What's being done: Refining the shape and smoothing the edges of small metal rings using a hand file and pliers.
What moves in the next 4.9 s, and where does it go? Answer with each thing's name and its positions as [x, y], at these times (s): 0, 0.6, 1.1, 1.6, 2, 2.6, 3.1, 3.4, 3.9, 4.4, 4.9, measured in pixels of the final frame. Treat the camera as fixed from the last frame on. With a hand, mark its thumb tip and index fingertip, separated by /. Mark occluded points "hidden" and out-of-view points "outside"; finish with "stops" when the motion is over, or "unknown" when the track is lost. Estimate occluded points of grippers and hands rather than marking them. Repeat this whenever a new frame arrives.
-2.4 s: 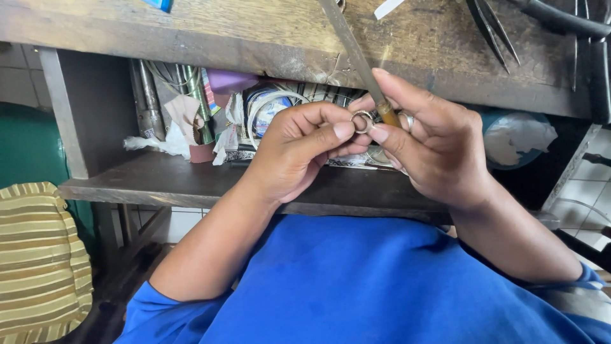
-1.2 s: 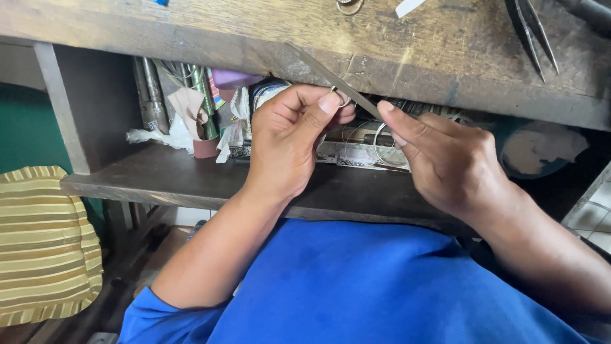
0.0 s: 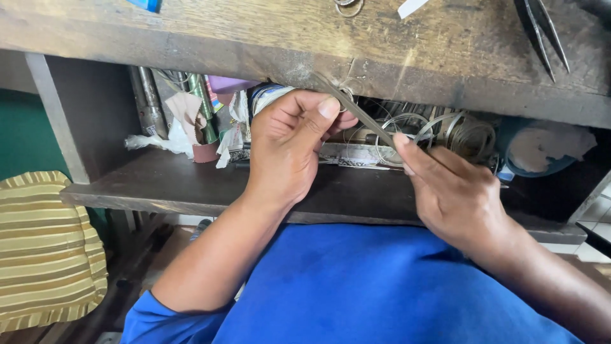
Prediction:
metal hand file with amber handle: [365, 118] [337, 78] [339, 74] [400, 58] [403, 71] [366, 89] [355, 83] [364, 93] [383, 119] [368, 118] [374, 122]
small silver ring: [342, 99] [343, 97] [349, 106] [384, 143] [384, 147] [380, 153] [375, 142] [344, 104] stops
left hand: [333, 105]/[338, 111] [336, 103]/[339, 108] [339, 111]/[343, 115] [375, 149]/[380, 151] [375, 157]/[381, 153] [373, 152]/[378, 158] [364, 142]/[371, 144] [334, 109]/[341, 111] stops
right hand: [419, 158]/[403, 137] [400, 137]/[387, 110] [411, 141]/[388, 116] [412, 148]/[428, 92] [394, 150]/[432, 94] [383, 158]/[413, 123] [383, 148]/[404, 113] [418, 152]/[415, 122] [437, 160]/[424, 139] [422, 158]/[413, 137] [424, 165]/[413, 144]

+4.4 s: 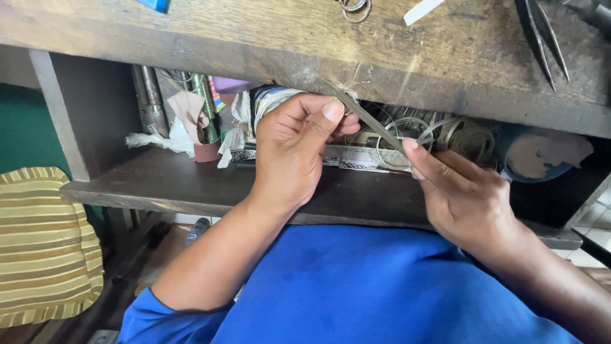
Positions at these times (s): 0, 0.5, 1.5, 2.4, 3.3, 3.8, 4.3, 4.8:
metal hand file with amber handle: [370, 121] [376, 126] [355, 102] [343, 72] [367, 74] [372, 70] [399, 124] [341, 96]
small silver ring: [347, 103] [347, 104] [348, 102] [371, 129] [376, 140] [351, 109] [346, 105] [347, 103]
left hand: [337, 108]/[343, 112] [338, 108]/[343, 113] [339, 107]/[344, 112] [358, 132]/[376, 131] [363, 142]/[373, 149] [343, 117]/[350, 115] [337, 112]/[344, 113] [339, 108]/[345, 115]
right hand: [422, 162]/[414, 142] [425, 168]/[415, 148] [415, 151]/[400, 131] [388, 149]/[408, 117] [379, 145]/[402, 94] [401, 140]/[411, 104] [444, 172]/[437, 145] [405, 141]/[394, 120]

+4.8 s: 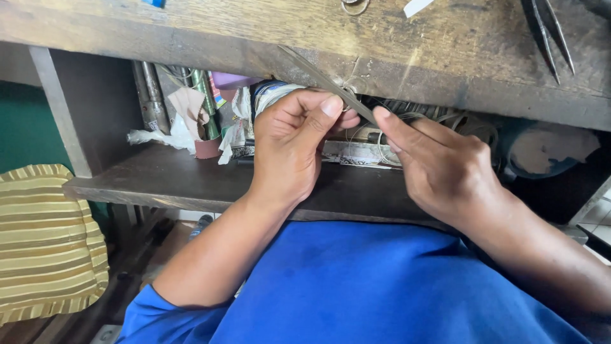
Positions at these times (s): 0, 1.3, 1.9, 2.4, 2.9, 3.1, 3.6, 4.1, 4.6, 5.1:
metal hand file with amber handle: [339, 92] [370, 123] [347, 90] [345, 83] [314, 59] [329, 72] [372, 100] [390, 123] [372, 125] [378, 134]
small silver ring: [344, 99] [344, 98] [343, 99] [344, 98] [371, 134] [370, 138] [342, 104] [343, 102] [345, 102] [346, 107]
left hand: [336, 104]/[342, 111] [335, 102]/[341, 109] [334, 102]/[340, 108] [335, 102]/[339, 108] [356, 135]/[367, 143] [351, 139]/[367, 140] [333, 111]/[339, 111] [334, 110]/[341, 109] [336, 107]/[341, 115] [338, 113]/[342, 115]
right hand: [403, 137]/[391, 116] [420, 163]/[410, 145] [408, 141]/[394, 120] [410, 137]/[393, 114] [367, 141]/[382, 101] [376, 141]/[383, 101] [421, 156]/[416, 124] [439, 163]/[429, 138] [419, 165]/[410, 139] [421, 174]/[411, 148]

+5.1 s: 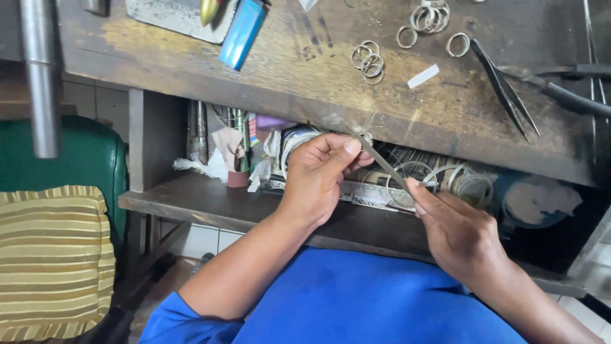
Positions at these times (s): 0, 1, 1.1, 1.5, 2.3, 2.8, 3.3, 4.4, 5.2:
metal hand file with amber handle: [387, 167] [380, 159] [363, 133] [376, 153] [376, 156] [398, 117] [389, 130] [395, 125] [401, 120]
small silver ring: [363, 141] [361, 138] [361, 138] [362, 137] [364, 137] [376, 156] [388, 176] [393, 178] [395, 176]
left hand: [357, 145]/[360, 148] [354, 141]/[357, 145] [355, 141]/[358, 144] [355, 139]/[358, 144] [356, 140]/[359, 145] [367, 159]/[380, 156] [380, 173]/[391, 180] [387, 182]/[386, 196] [385, 181]/[387, 193]
right hand: [422, 203]/[414, 179] [421, 198]/[411, 177] [410, 177]/[399, 156] [416, 191]/[408, 170] [414, 195]/[407, 174] [427, 172]/[427, 146] [391, 182]/[415, 153] [402, 184]/[415, 137] [404, 182]/[421, 136]

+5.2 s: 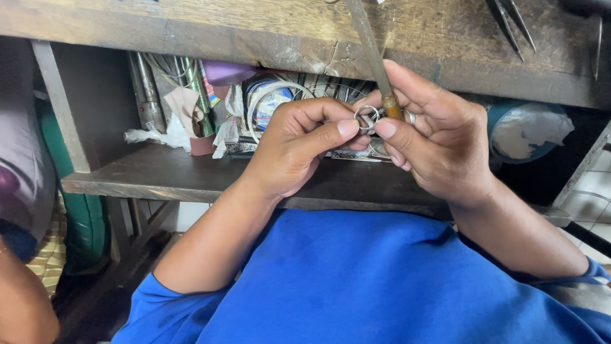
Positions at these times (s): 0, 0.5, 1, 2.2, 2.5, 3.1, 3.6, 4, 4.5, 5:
metal hand file with amber handle: [369, 46] [370, 46] [371, 54] outside outside outside outside outside outside outside
small silver ring: [367, 118] [366, 117] [367, 120] [329, 94] [329, 81] [319, 62] [382, 91] [388, 101] [387, 94] [379, 76]
left hand: [355, 125]/[358, 139] [352, 123]/[356, 138] [353, 123]/[357, 127] [358, 101]/[333, 92] [364, 75]/[338, 63] [336, 63]/[320, 69] [393, 104]/[398, 67] [396, 116]/[400, 80] [393, 112]/[399, 71] [380, 96]/[383, 51]
right hand: [379, 125]/[395, 63] [376, 125]/[395, 62] [376, 124]/[395, 70] [467, 72]/[520, 15] [465, 69]/[515, 17] [460, 77]/[493, 23] [473, 78]/[500, 23] [480, 76]/[503, 20] [474, 77]/[497, 24] [464, 79]/[477, 31]

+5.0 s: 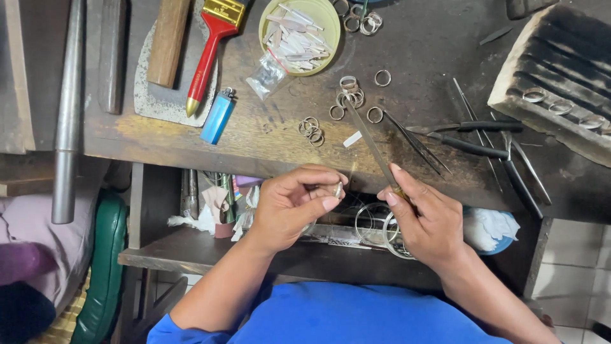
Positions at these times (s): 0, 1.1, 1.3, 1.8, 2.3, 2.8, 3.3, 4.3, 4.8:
small silver ring: [339, 190] [311, 161] [310, 162] [302, 159] [300, 137] [307, 128] stops
left hand: [336, 203]/[336, 179] [309, 171]/[294, 144] [308, 170]/[293, 144] [304, 167]/[293, 148] [297, 142]/[300, 126] [305, 132]/[302, 116] [361, 219]/[352, 213] [377, 248]/[340, 242] [372, 229]/[385, 215]

